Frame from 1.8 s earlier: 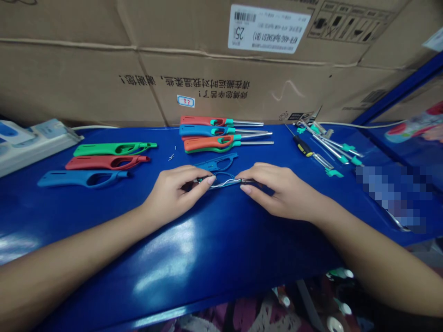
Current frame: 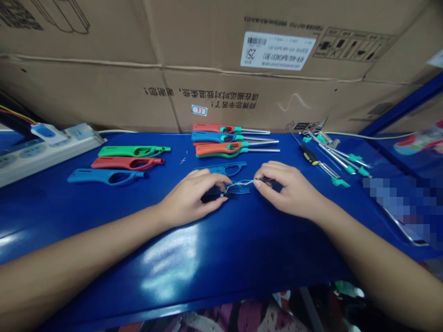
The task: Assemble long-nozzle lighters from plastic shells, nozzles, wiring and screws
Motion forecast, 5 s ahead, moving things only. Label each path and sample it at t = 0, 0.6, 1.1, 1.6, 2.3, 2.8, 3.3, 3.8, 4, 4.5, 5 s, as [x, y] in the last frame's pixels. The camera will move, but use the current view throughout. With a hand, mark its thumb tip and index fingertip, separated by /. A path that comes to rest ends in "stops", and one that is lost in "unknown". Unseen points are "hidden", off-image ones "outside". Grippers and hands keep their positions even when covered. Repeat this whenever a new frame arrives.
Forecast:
metal nozzle with teal tip and wires: [267, 180] [265, 184] [265, 189] [267, 184] [267, 181] [266, 188] [261, 190] stops
left hand: [224, 198]/[229, 186] [220, 188]/[228, 180] [219, 182]/[223, 183] [219, 189]/[226, 186] [218, 190]/[228, 181] [216, 187]/[222, 184] [219, 185]/[222, 184] [213, 186]/[220, 185] [213, 186]/[222, 186] [216, 203]/[224, 189] [219, 200]/[224, 189]
right hand: [255, 183]/[259, 188] [256, 186]/[254, 190] [253, 195]/[257, 195] [251, 186]/[258, 188] [256, 186]/[261, 186] [252, 193]/[258, 194] [249, 196]/[251, 196] [251, 194]/[251, 195] stops

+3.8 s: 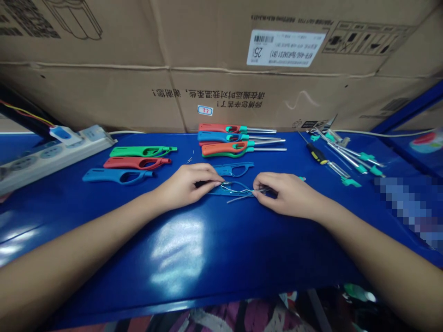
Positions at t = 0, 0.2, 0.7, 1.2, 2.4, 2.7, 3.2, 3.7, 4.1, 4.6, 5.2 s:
metal nozzle with teal tip and wires: [268, 189] [268, 189] [269, 188] [269, 189] [270, 189] [270, 189] [270, 190] [270, 189] [270, 190] [276, 186] [280, 183]
open blue lighter shell half: [223, 190] [223, 190] [223, 193] [223, 193] [224, 193] [225, 194] [226, 195] [230, 202] [233, 205] [238, 204] [240, 203]
left hand: [219, 185]/[227, 184] [220, 186]/[228, 185] [223, 202]/[231, 188] [225, 199]/[230, 188] [221, 188]/[229, 188] [220, 194]/[230, 191] [224, 203]/[229, 192] [232, 211]/[233, 201] [233, 214]/[240, 201] [232, 212]/[237, 206] [233, 200]/[234, 197]
right hand: [258, 193]/[258, 194] [258, 193]/[259, 194] [259, 193]/[261, 193] [260, 194]/[261, 194] [260, 195]/[262, 195] [259, 197]/[261, 197] [260, 196]/[261, 197] [260, 196]/[263, 196] [259, 197]/[262, 198] [267, 192]/[269, 193] [268, 186]/[272, 189]

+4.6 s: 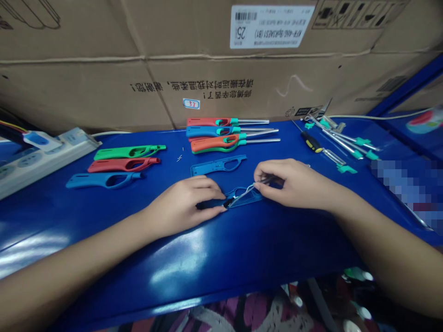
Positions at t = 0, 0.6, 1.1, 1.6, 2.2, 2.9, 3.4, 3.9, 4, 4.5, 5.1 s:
metal nozzle with teal tip and wires: [269, 180] [271, 177] [276, 186] [277, 193] [279, 191] [278, 190] [266, 175] [262, 176] [262, 176] [262, 176] [261, 185]
open blue lighter shell half: [228, 201] [229, 200] [229, 200] [227, 203] [230, 202] [229, 201] [220, 190] [215, 185] [215, 185] [215, 185] [214, 196]
left hand: [224, 210]/[229, 203] [224, 198]/[225, 194] [224, 199]/[230, 191] [226, 199]/[233, 193] [228, 211]/[235, 195] [227, 208]/[234, 192] [221, 200]/[220, 188] [215, 192]/[218, 181] [214, 192]/[217, 181] [213, 191]/[216, 181] [230, 196]/[232, 191]
right hand: [259, 186]/[261, 187] [259, 180]/[264, 183] [266, 192]/[268, 195] [271, 201]/[273, 206] [271, 199]/[273, 202] [271, 198]/[273, 200] [259, 182]/[260, 182] [254, 179]/[248, 182] [255, 178]/[247, 181] [255, 179]/[246, 181] [254, 190]/[239, 190]

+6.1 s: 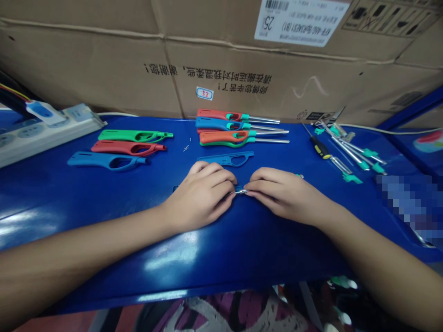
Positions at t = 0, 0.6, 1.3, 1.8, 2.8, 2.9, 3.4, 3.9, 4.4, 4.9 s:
left hand: [235, 194]/[232, 195] [230, 195]/[238, 182] [233, 198]/[241, 187] [234, 196]/[242, 191] [201, 200]/[212, 196] [201, 200]/[212, 195] [208, 205]/[219, 187] [208, 205]/[224, 191] [209, 207]/[219, 185] [203, 207]/[215, 194]
right hand: [252, 195]/[244, 193] [248, 190]/[240, 189] [244, 194]/[238, 195] [246, 193]/[243, 195] [236, 192]/[244, 195] [238, 191]/[245, 195] [228, 206]/[220, 201] [226, 209]/[224, 209] [233, 193]/[229, 193] [231, 203]/[219, 193]

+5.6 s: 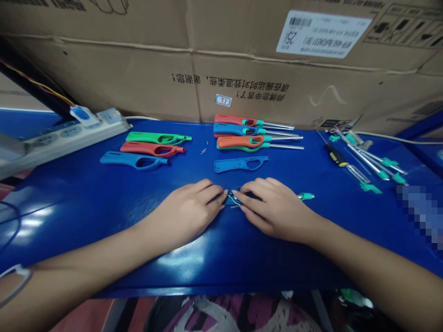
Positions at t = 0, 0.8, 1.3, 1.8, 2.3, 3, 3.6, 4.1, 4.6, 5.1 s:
metal nozzle with teal tip and wires: [276, 198] [272, 194] [274, 194] [274, 193] [272, 192] [269, 191] stops
left hand: [223, 208]/[225, 199] [222, 207]/[227, 195] [216, 211]/[235, 202] [217, 211]/[235, 200] [219, 210]/[230, 202] [218, 212]/[228, 203] [214, 212]/[226, 205] [215, 211]/[230, 204] [222, 207]/[226, 196] [223, 209]/[231, 203]
right hand: [243, 209]/[233, 197] [248, 203]/[247, 203] [247, 202]/[251, 203] [245, 198]/[245, 200] [248, 200]/[246, 202] [249, 199]/[246, 204] [251, 197]/[249, 197] [249, 197]/[248, 197] [248, 199]/[248, 203] [250, 198]/[250, 201]

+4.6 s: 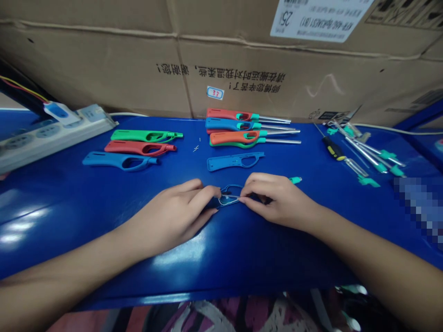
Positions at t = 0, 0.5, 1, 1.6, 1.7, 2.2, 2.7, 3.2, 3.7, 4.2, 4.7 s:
left hand: [215, 209]/[220, 197] [216, 211]/[225, 203] [217, 212]/[225, 201] [215, 214]/[226, 204] [215, 214]/[227, 204] [216, 214]/[227, 205] [217, 215]/[228, 205] [217, 214]/[229, 205] [216, 216]/[230, 206] [217, 214]/[227, 196] [214, 214]/[220, 199]
right hand: [243, 199]/[243, 203] [245, 198]/[245, 201] [245, 198]/[244, 200] [246, 198]/[245, 201] [246, 198]/[245, 200] [247, 197]/[246, 200] [248, 198]/[246, 200] [247, 197]/[247, 201] [247, 197]/[248, 201] [246, 199]/[245, 202] [241, 205]/[229, 191]

